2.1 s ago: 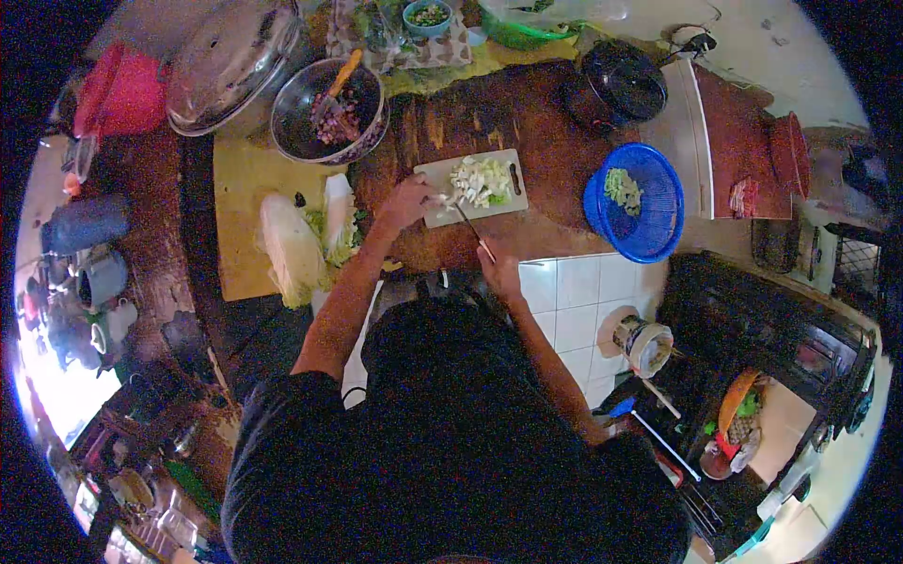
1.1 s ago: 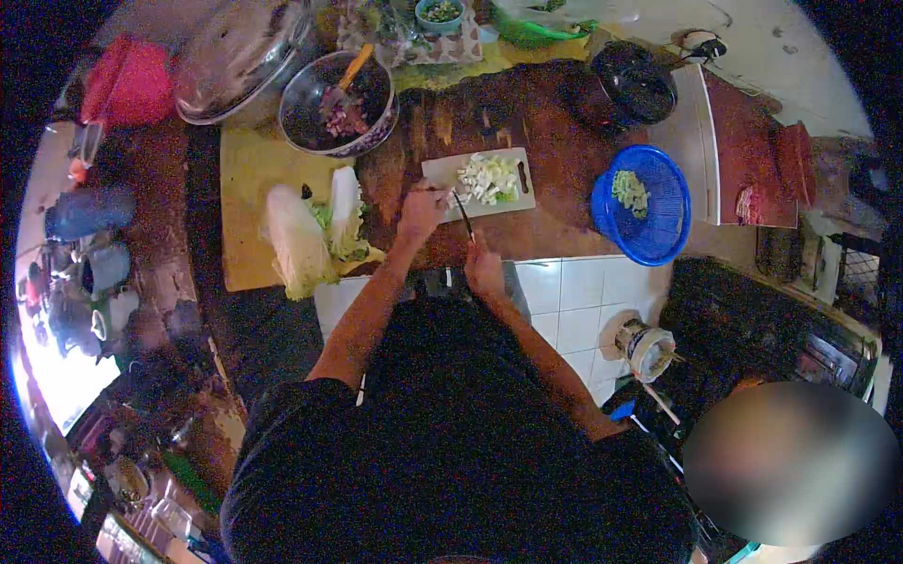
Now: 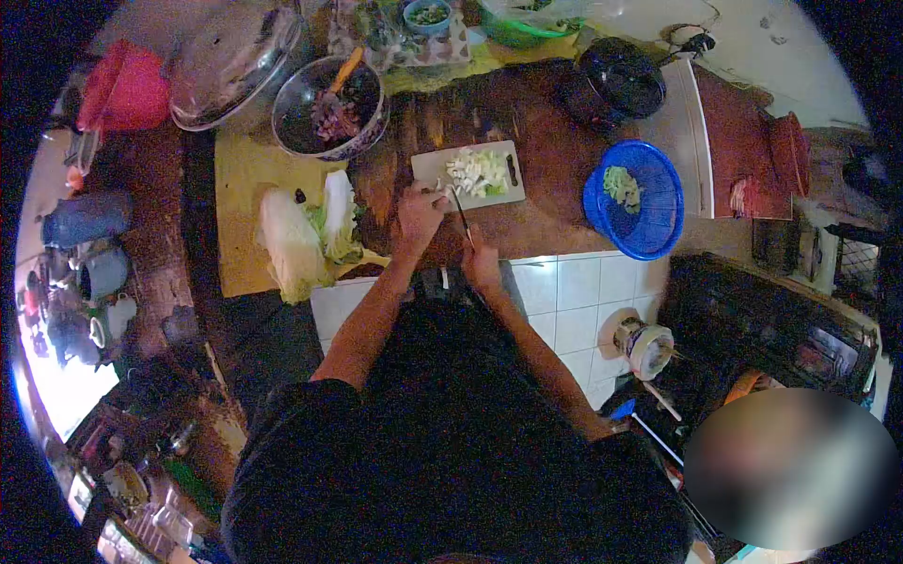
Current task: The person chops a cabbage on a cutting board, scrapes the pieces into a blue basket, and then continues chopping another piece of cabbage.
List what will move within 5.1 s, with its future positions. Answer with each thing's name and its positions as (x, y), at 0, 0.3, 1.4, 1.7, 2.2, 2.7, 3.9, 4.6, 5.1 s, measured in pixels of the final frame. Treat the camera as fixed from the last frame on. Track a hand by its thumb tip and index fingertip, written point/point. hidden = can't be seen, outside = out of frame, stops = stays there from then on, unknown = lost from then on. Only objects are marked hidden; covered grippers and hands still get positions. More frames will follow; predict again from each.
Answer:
right hand: (465, 240)/(470, 221) (466, 241)/(472, 220) (471, 233)/(475, 214) (465, 238)/(471, 213) (467, 237)/(470, 216) (467, 234)/(471, 216) (481, 245)/(487, 225) (477, 231)/(479, 216) (473, 224)/(475, 209)

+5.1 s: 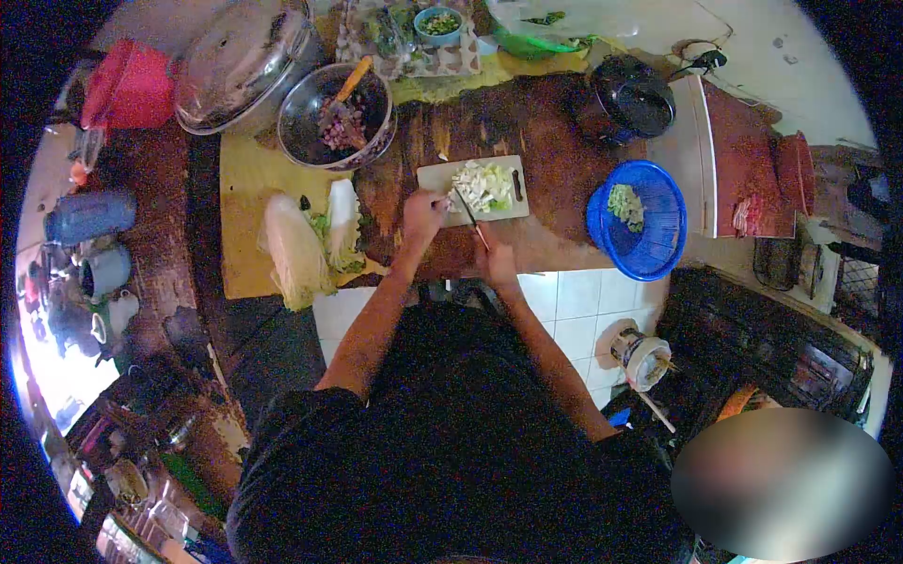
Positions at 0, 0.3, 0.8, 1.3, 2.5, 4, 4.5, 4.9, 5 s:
kitchen knife: (470, 216) (468, 218) (465, 219) (460, 218) (462, 220) (485, 238) (493, 228) (495, 224) (499, 221)
left hand: (446, 203)/(444, 197) (445, 201)/(440, 196) (446, 200)/(441, 191) (438, 207)/(439, 201) (443, 202)/(438, 200) (428, 206)/(433, 194) (429, 201)/(429, 190) (446, 202)/(452, 181) (450, 200)/(453, 181)
right hand: (477, 240)/(480, 225) (473, 239)/(475, 219) (473, 240)/(475, 220) (467, 241)/(468, 222) (469, 241)/(469, 218) (491, 256)/(491, 238) (496, 240)/(496, 226) (507, 248)/(510, 231) (510, 247)/(513, 231)

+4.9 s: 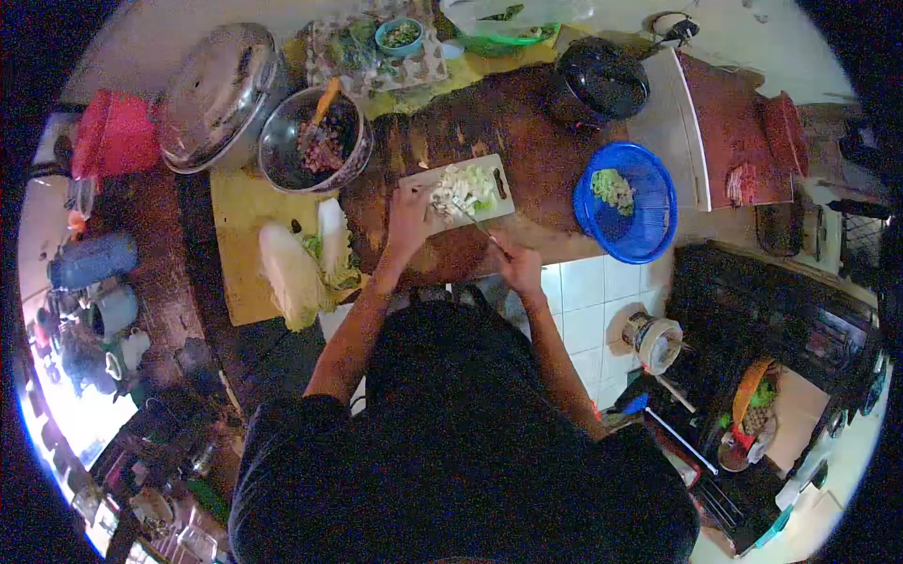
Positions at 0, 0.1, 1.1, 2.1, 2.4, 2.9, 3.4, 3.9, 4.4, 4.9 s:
kitchen knife: (478, 226) (483, 222) (513, 243) (524, 175) (524, 170) (523, 174) (620, 225) (698, 294) (697, 253) (672, 248)
white cutting board: (457, 195) (457, 195) (457, 195) (460, 193) (458, 194) (459, 198) (516, 221) (630, 241) (643, 223) (624, 228)
pile of chopped cabbage: (463, 190) (463, 190) (463, 190) (465, 191) (464, 192) (463, 194) (521, 223) (626, 240) (637, 216) (621, 190)
left hand: (428, 209)/(432, 188) (432, 208)/(433, 189) (427, 164)/(424, 154) (424, 190)/(409, 199) (416, 185)/(406, 193) (408, 184)/(407, 180) (478, 161)/(468, 152) (617, 158)/(614, 175) (623, 184)/(595, 201) (616, 236)/(612, 238)
right hand: (493, 248)/(494, 230) (496, 246)/(498, 230) (520, 264)/(519, 256) (517, 193)/(515, 199) (517, 192)/(518, 197) (518, 194)/(514, 202) (595, 240)/(587, 241) (666, 286)/(668, 301) (663, 249)/(669, 264) (645, 253)/(647, 268)

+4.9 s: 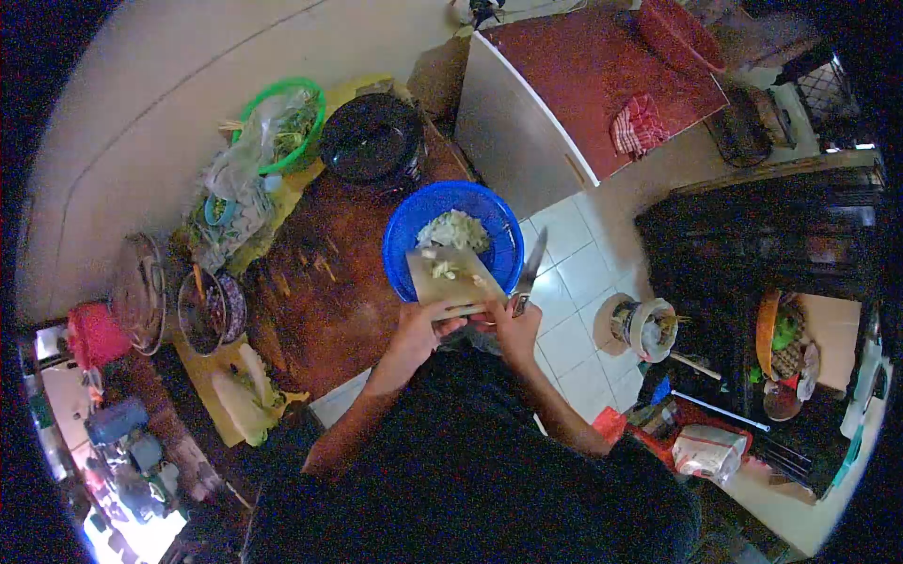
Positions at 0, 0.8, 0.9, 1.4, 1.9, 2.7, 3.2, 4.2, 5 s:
kitchen knife: (531, 272) (474, 282) (466, 272) (483, 310) (490, 299) (465, 277) (482, 262) (335, 327) (265, 381)
white cutting board: (456, 281) (439, 287) (439, 291) (425, 299) (425, 300) (423, 302) (387, 315) (335, 260) (335, 260)
left hand: (442, 298)/(449, 297) (418, 306)/(425, 310) (414, 307)/(422, 313) (397, 325)/(404, 327) (393, 327)/(398, 328) (388, 325)/(398, 334) (342, 353)/(354, 351) (328, 320)/(326, 312) outside
right hand: (492, 297)/(503, 312) (495, 290)/(495, 284) (487, 282)/(491, 281) (508, 316)/(506, 308) (517, 312)/(514, 300) (490, 284)/(491, 277) (494, 269)/(498, 261) (353, 346)/(357, 335) (272, 386)/(279, 374)

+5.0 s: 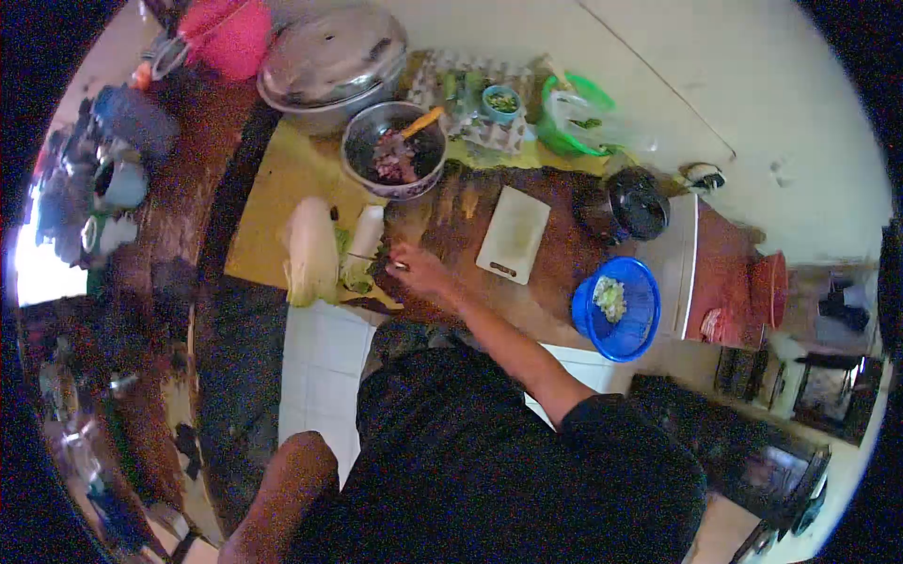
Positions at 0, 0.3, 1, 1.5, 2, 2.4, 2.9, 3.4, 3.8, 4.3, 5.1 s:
kitchen knife: (378, 259) (365, 276) (373, 274) (442, 263) (472, 267) (539, 273) (573, 268) (584, 255) (583, 242) (544, 259) (532, 250)
napa cabbage wedge: (364, 245) (364, 245) (375, 256) (413, 281) (446, 274) (508, 285) (552, 274) (551, 254) (556, 243) (512, 227) (499, 234)
right hand: (388, 271)/(396, 266) (383, 279)/(389, 274) (395, 271)/(395, 265) (439, 273)/(445, 269) (456, 284)/(469, 283) (517, 303)/(533, 310) (551, 295)/(557, 295) (562, 269)/(561, 278) (571, 247)/(560, 258) (535, 264)/(526, 269) (528, 277)/(541, 257)

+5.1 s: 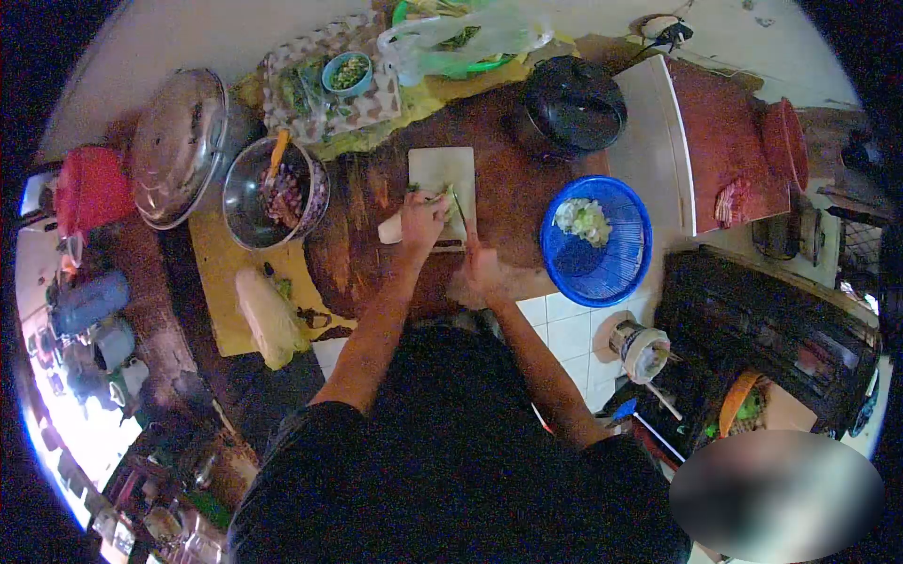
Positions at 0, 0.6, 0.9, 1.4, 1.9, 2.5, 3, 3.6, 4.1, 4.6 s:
kitchen knife: (461, 216) (451, 210) (446, 208) (445, 205) (444, 213) (448, 216) (451, 218) (445, 219) (436, 223) (429, 219)
napa cabbage wedge: (415, 217) (411, 224) (405, 224) (405, 224) (405, 224) (403, 225) (400, 228) stops
left hand: (445, 206)/(443, 203) (431, 207)/(430, 198) (428, 205)/(427, 200) (428, 207)/(423, 201) (426, 209)/(426, 201) (424, 210)/(423, 201) (427, 216)/(425, 204) (422, 210)/(420, 205) (420, 214)/(418, 211) (417, 216)/(418, 212)
right hand: (469, 247)/(474, 219) (467, 247)/(462, 213) (461, 244)/(456, 209) (461, 245)/(455, 216) (457, 241)/(453, 212) (460, 243)/(456, 216) (461, 248)/(463, 216) (454, 253)/(454, 230) (452, 252)/(446, 227) (437, 244)/(433, 216)

